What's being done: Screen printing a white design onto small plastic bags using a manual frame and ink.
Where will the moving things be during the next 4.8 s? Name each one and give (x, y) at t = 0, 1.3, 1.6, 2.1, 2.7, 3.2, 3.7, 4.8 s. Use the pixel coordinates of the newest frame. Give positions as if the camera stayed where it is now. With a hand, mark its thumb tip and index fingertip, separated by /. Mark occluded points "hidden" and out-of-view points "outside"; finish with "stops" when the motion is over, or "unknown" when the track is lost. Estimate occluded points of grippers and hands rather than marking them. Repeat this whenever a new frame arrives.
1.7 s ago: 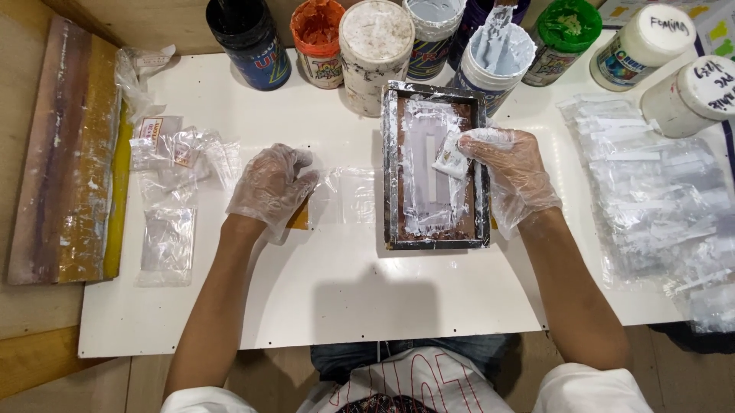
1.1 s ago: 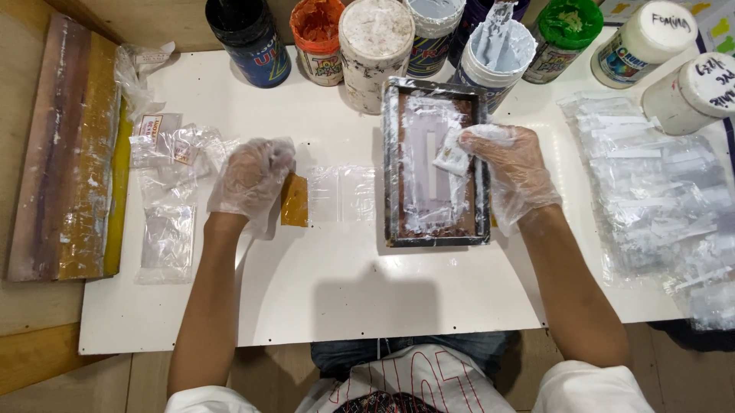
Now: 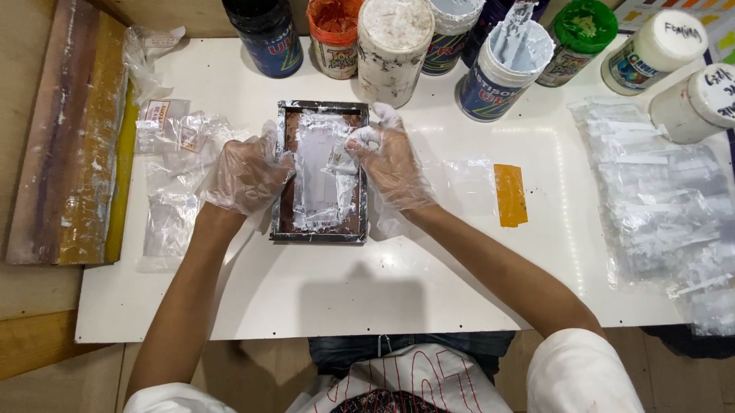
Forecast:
small ink-covered squeegee card: (343, 158) (347, 111) (342, 119) (339, 129) (320, 136) (316, 144) (306, 157) (313, 212)
left hand: (286, 133)/(262, 158) (281, 156)/(269, 165) (294, 156)/(272, 167) (290, 161)/(281, 159) (295, 162)/(276, 156) (296, 159)/(277, 163) (293, 161)/(275, 166) (289, 162)/(277, 145)
right hand: (343, 139)/(361, 113) (354, 112)/(360, 117) (352, 118)/(357, 122) (355, 122)/(369, 127) (327, 141)/(321, 145) (334, 135)/(320, 132) (325, 145)/(332, 152) (319, 209)/(320, 214)

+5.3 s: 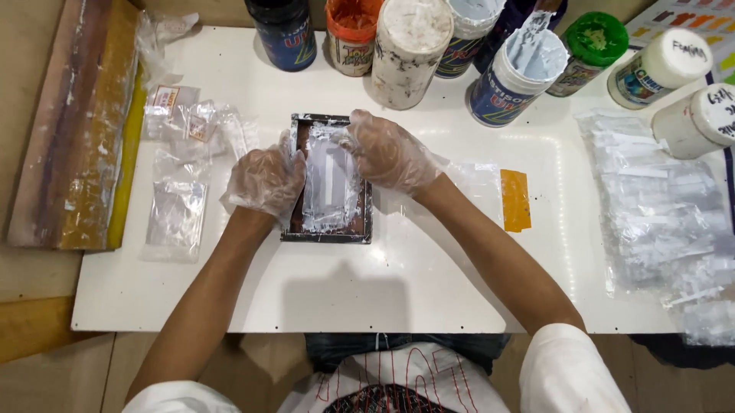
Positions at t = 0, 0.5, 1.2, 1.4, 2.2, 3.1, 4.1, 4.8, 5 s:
small dark wooden screen printing frame: (330, 178) (331, 175) (332, 175) (332, 179) (333, 172) (240, 122) (361, 179) stops
small ink-covered squeegee card: (342, 137) (325, 136) (322, 204) (337, 161) (427, 119) stops
left hand: (308, 153)/(286, 159) (314, 157)/(284, 156) (292, 132)/(272, 150) (311, 156)/(291, 157) (306, 144)/(291, 148) (216, 117)/(206, 140) (337, 156)/(318, 170) (340, 154)/(321, 164) (340, 152)/(321, 159)
right hand: (350, 142)/(352, 150) (332, 136)/(345, 149) (338, 189)/(325, 197) (329, 157)/(332, 175) (431, 113)/(431, 122) (443, 115)/(439, 117) stops

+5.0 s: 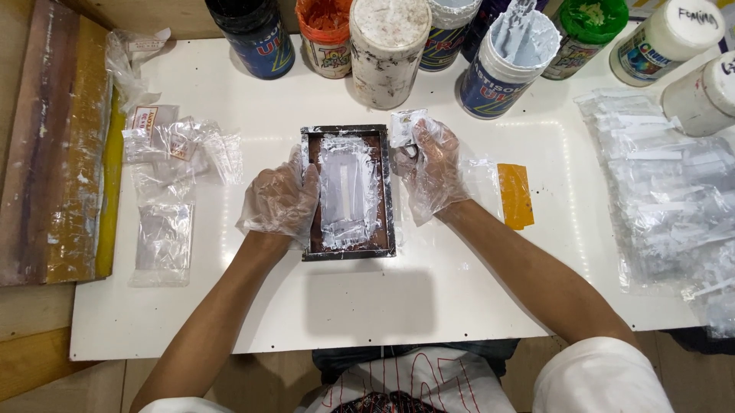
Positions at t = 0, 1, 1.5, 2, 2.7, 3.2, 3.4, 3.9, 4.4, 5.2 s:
small ink-covered squeegee card: (407, 127) (357, 160) (341, 157) (339, 160) (335, 196) (350, 196) (354, 167) (340, 153) (346, 227) (441, 122)
left hand: (317, 166)/(301, 174) (319, 172)/(301, 186) (319, 167)/(301, 182) (255, 172)/(276, 153) (311, 171)/(302, 164) (314, 166)/(299, 179) (314, 167)/(300, 180) (315, 166)/(301, 180) (318, 168)/(306, 182) (300, 159)/(286, 173)
right hand: (415, 119)/(415, 127) (363, 148)/(359, 157) (348, 151)/(349, 159) (337, 159)/(335, 173) (324, 199)/(331, 212) (347, 196)/(352, 200) (353, 172)/(363, 161) (341, 157)/(347, 163) (343, 236)/(341, 239) (455, 122)/(449, 120)

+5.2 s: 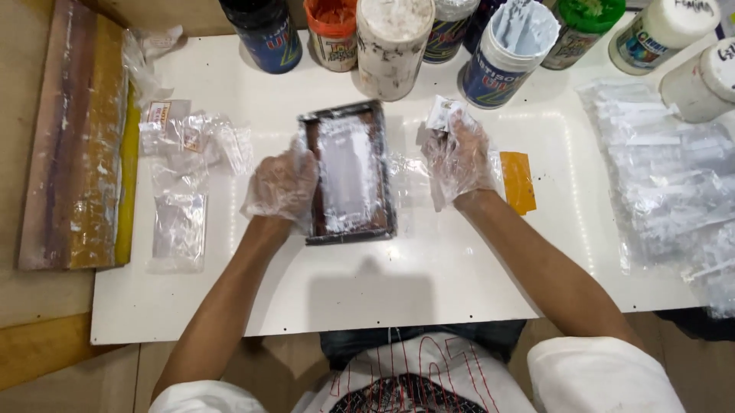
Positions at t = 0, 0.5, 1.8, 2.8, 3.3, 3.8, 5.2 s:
small dark wooden screen printing frame: (347, 172) (241, 131) (392, 174) (399, 180) stops
small ink-covered squeegee card: (442, 115) (448, 114) (462, 112) (428, 131) (412, 160) (404, 143) (397, 200)
left hand: (307, 153)/(293, 166) (209, 137)/(207, 149) (356, 153)/(344, 149) (366, 161)/(350, 152) (369, 161)/(353, 148) (368, 161)/(353, 149) (354, 173)/(347, 150)
right hand: (456, 113)/(450, 113) (476, 114)/(449, 109) (466, 116)/(462, 108) (423, 136)/(438, 137) (424, 154)/(427, 161) (397, 148)/(410, 153) (397, 224)/(390, 205)

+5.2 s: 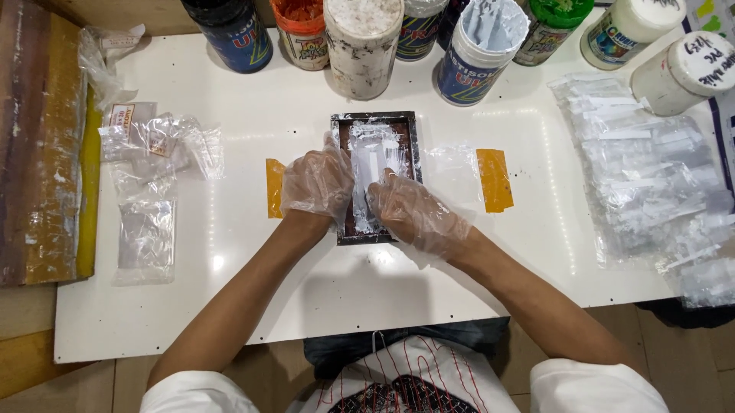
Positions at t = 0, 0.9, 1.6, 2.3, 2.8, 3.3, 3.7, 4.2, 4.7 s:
small dark wooden screen printing frame: (378, 178) (379, 178) (379, 176) (318, 161) (263, 140) (286, 147) (359, 177) (440, 166) (439, 168)
small ink-covered squeegee card: (376, 197) (411, 131) (454, 108) (455, 108) (463, 106) (491, 97) (514, 81) (472, 102) (466, 118)
left hand: (330, 172)/(322, 148) (332, 161)/(320, 153) (336, 154)/(324, 155) (284, 136)/(277, 147) (234, 118)/(225, 146) (257, 132)/(251, 129) (323, 153)/(319, 146) (398, 138)/(391, 161) (363, 145)/(376, 153)
right hand: (376, 222)/(368, 203) (413, 124)/(422, 133) (464, 114)/(460, 102) (454, 107)/(458, 104) (476, 103)/(468, 101) (508, 96)/(497, 102) (527, 82)/(522, 83) (480, 104)/(495, 106) (476, 124)/(497, 111)

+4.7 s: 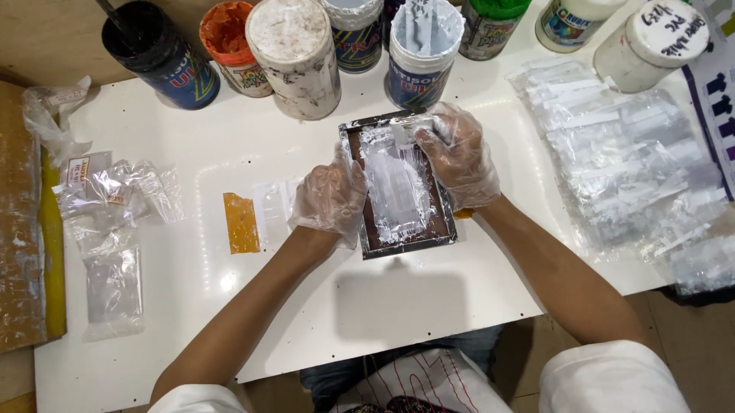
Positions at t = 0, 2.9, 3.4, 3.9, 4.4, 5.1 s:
small ink-covered squeegee card: (413, 131) (384, 166) (393, 207) (400, 188) (389, 180) (403, 226)
left hand: (317, 170)/(328, 177) (361, 177)/(349, 169) (358, 175)/(346, 170) (367, 147)/(323, 121) (361, 180)/(344, 153) (358, 191)/(343, 154)
right hand: (424, 136)/(443, 120) (400, 155)/(394, 154) (396, 205)/(399, 218) (395, 181)/(394, 188) (395, 188)/(395, 203) (401, 226)/(396, 234)

